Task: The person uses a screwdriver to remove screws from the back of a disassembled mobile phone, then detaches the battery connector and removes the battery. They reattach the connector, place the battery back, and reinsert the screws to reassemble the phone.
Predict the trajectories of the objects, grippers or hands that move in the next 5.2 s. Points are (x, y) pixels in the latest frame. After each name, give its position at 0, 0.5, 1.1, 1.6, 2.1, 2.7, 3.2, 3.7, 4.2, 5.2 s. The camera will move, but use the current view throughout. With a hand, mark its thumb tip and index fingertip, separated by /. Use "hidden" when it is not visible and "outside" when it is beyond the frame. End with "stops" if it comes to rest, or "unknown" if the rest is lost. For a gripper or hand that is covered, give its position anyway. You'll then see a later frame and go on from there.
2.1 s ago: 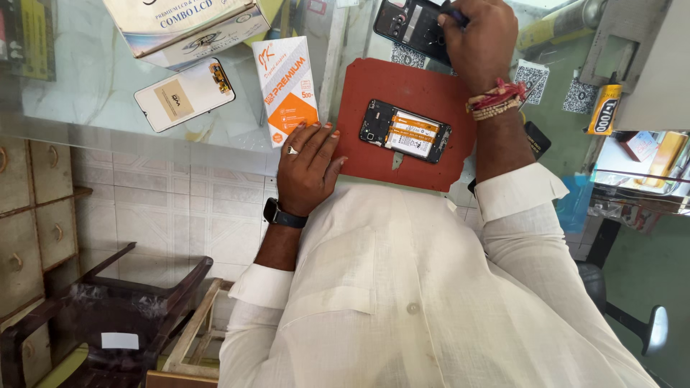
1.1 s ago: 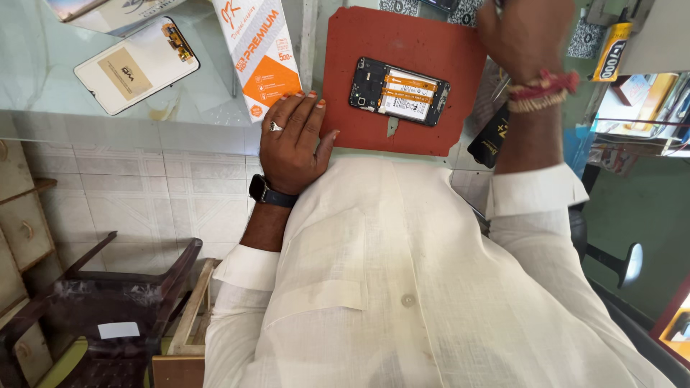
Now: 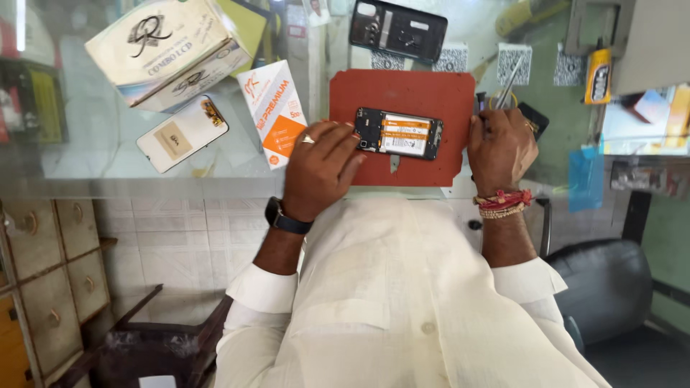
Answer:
teal phone back cover: (398, 30) (361, 41) (365, 61) (365, 61) (365, 61) (365, 61) (365, 61) (365, 61) (365, 61) (356, 33)
opened phone with battery: (398, 134) (398, 134) (398, 134) (398, 134) (377, 126) (373, 128) stops
small blue screwdriver: (481, 106) (428, 133) stops
left hand: (360, 156)/(354, 135) (329, 172)/(319, 156) (318, 189)/(308, 176) (327, 184)/(316, 177) (335, 178)/(328, 179) (332, 175)/(330, 171) (339, 173)/(336, 168) (343, 173)/(338, 163) (316, 182)/(313, 182) (332, 168)/(322, 152)
right hand: (475, 113)/(481, 112) (408, 40)/(403, 30) (370, 101)/(364, 97) (339, 127)/(338, 125) (340, 130)/(338, 126) (337, 132)/(336, 128) (336, 131)/(335, 129) (340, 119)/(336, 116) (347, 147)/(328, 141) (391, 42)/(395, 35)

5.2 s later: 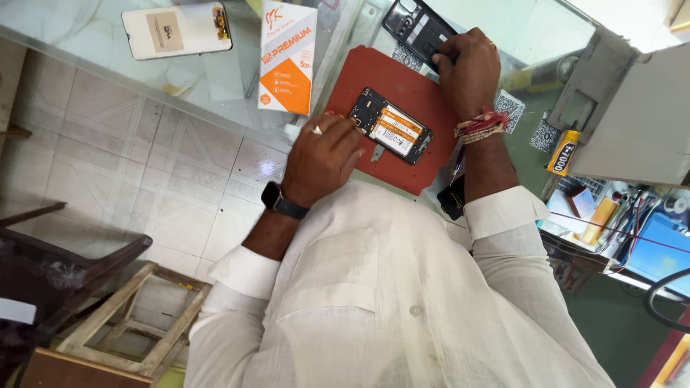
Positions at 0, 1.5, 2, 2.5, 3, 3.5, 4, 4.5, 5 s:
teal phone back cover: (423, 32) (405, 53) (405, 53) (405, 53) (405, 53) (405, 53) (405, 53) (405, 53) (425, 25)
left hand: (362, 150)/(359, 132) (321, 133)/(313, 125) (369, 169)/(367, 157) (329, 168)/(322, 162) (335, 167)/(326, 159) (336, 166)/(329, 158) (336, 165)/(329, 157) (341, 159)/(342, 156) (359, 152)/(357, 133)
right hand: (438, 55)/(444, 50) (398, 70)/(396, 67) (407, 73)/(398, 63) (363, 122)/(363, 115) (355, 120)/(356, 111) (359, 117)/(359, 111) (349, 124)/(346, 115) (374, 117)/(371, 112) (434, 68)/(467, 29)

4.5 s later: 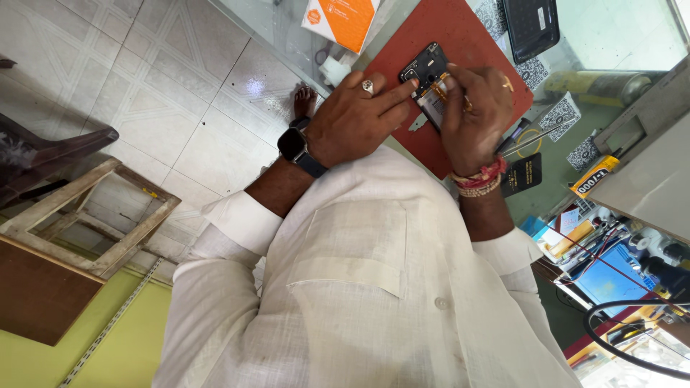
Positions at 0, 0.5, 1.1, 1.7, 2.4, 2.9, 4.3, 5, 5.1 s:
teal phone back cover: (532, 24) outside outside (493, 81) (457, 86) (449, 89) (463, 94) (473, 77) (470, 78)
left hand: (393, 115)/(396, 113) (414, 113)/(421, 91) (417, 105)/(436, 64) (437, 45)/(441, 37) (396, 42)/(394, 14) (408, 52)/(435, 22) unknown
right hand: (450, 78)/(450, 71) (524, 41)/(584, 7) (540, 48)/(589, 3) (507, 113)/(536, 83) (447, 126)/(468, 91) (438, 127)/(454, 96) (459, 136)/(466, 125) (454, 134)/(466, 126) (454, 133)/(467, 126)

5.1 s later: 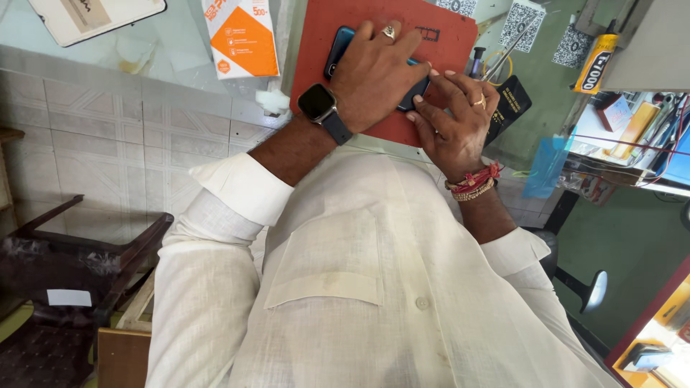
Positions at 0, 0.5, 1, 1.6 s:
teal phone back cover: (377, 69) (380, 73) (385, 82) (369, 79)
left hand: (413, 76)/(418, 66) (420, 86)/(418, 75) (373, 95)/(409, 54) (342, 90)/(360, 32)
right hand: (409, 114)/(417, 103) (408, 113)/(444, 89) (397, 112)/(435, 66) (368, 106)/(391, 49)

